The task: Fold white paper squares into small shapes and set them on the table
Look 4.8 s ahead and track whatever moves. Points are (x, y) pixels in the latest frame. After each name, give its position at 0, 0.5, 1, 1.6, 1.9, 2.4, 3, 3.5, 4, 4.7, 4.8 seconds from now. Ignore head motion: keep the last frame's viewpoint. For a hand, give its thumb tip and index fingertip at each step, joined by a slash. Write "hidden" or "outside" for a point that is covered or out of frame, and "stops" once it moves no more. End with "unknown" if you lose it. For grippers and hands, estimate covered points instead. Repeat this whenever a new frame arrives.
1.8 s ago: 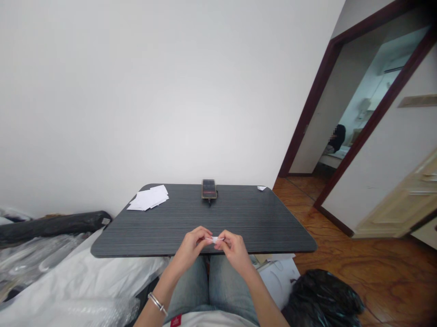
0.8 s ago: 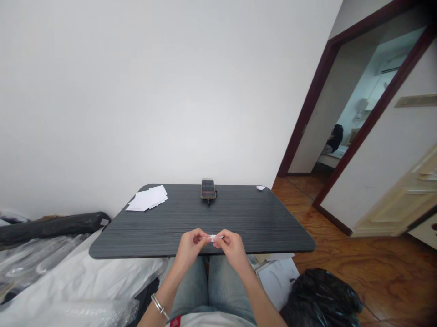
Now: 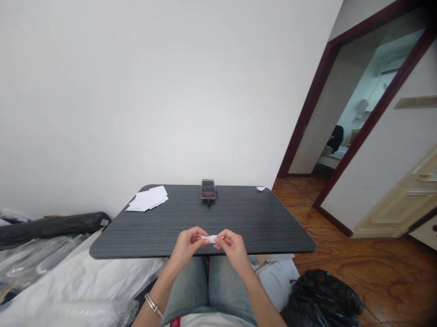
small folded white paper: (211, 239) (212, 239) (212, 241) (213, 242) (212, 242) (209, 240) (213, 238) (216, 235) (217, 233) (213, 231) (213, 230)
right hand: (215, 237)/(217, 241) (215, 237)/(217, 242) (213, 239)/(215, 242) (215, 240)/(216, 245) (213, 238)/(215, 238) (214, 237)/(214, 247) (219, 232)/(221, 246) (216, 236)/(217, 229) (216, 236)/(217, 227) (214, 235)/(212, 225) (214, 234)/(211, 224)

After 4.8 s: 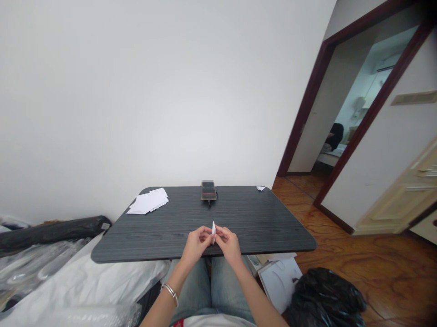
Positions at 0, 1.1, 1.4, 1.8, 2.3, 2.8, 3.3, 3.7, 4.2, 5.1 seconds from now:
left hand: (214, 235)/(214, 234) (214, 234)/(215, 234) (214, 234)/(214, 233) (214, 233)/(213, 233) (213, 235)/(212, 233) (212, 234)/(212, 230) (213, 232)/(211, 230) (211, 229)/(211, 235) (209, 228)/(208, 236) (213, 230)/(210, 227)
right hand: (215, 235)/(212, 226) (215, 232)/(213, 225) (214, 232)/(212, 227) (211, 231)/(212, 230) (212, 234)/(214, 229) (211, 233)/(213, 226) (212, 231)/(212, 227) (214, 230)/(214, 231) stops

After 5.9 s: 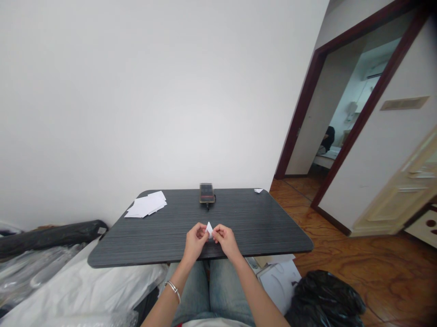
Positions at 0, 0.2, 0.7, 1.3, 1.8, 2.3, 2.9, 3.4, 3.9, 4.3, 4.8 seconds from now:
left hand: (209, 232)/(209, 231) (210, 231)/(210, 230) (210, 232)/(213, 229) (210, 228)/(209, 233) (207, 228)/(207, 234) (212, 233)/(209, 239) (212, 235)/(214, 240) (212, 235)/(213, 240) (212, 235)/(213, 239) (209, 232)/(211, 231) (212, 233)/(212, 233)

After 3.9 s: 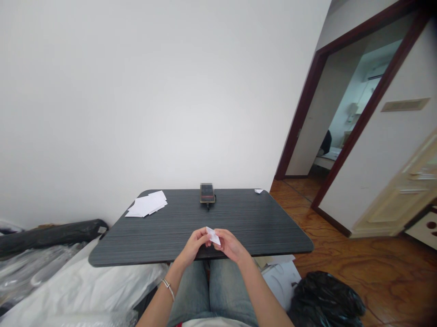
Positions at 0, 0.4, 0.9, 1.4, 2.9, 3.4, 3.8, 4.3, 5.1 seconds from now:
small folded white paper: (213, 236) (211, 231) (211, 230) (211, 229) (212, 229) (215, 231) (215, 230) (217, 229) (268, 208)
left hand: (212, 235)/(214, 239) (210, 232)/(211, 231) (212, 233)/(213, 233) (212, 233)/(212, 233) (208, 228)/(209, 229) stops
right hand: (215, 232)/(214, 238) (215, 233)/(214, 233) (214, 231)/(213, 231) (215, 229)/(213, 229) (220, 231)/(216, 230) (225, 231)/(220, 232) (226, 231)/(220, 232) (228, 230)/(222, 233) (276, 211)/(273, 211)

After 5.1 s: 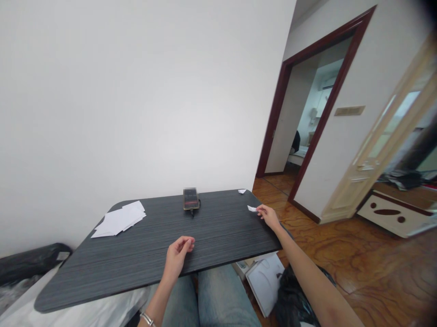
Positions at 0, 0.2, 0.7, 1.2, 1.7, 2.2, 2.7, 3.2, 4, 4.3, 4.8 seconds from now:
small folded white paper: (252, 209) (250, 205) (247, 199) (244, 196) stops
right hand: (259, 211)/(256, 211) (258, 207)/(255, 207) (254, 199)/(250, 199) (251, 195)/(248, 195) stops

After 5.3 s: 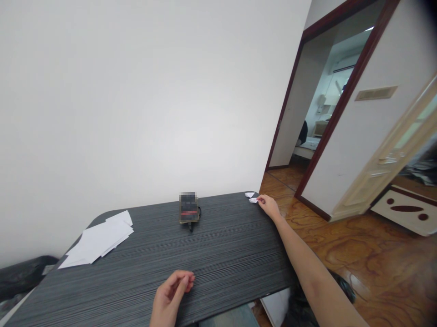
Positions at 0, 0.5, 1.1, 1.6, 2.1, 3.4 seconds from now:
left hand: (191, 278)/(194, 278) (190, 278)/(194, 279) (191, 285)/(197, 281) (195, 302)/(190, 272) (162, 305)/(153, 278) (93, 265)/(89, 254)
right hand: (261, 202)/(257, 201) (265, 200)/(262, 195) (240, 253)/(236, 239) (215, 283)/(212, 263) unknown

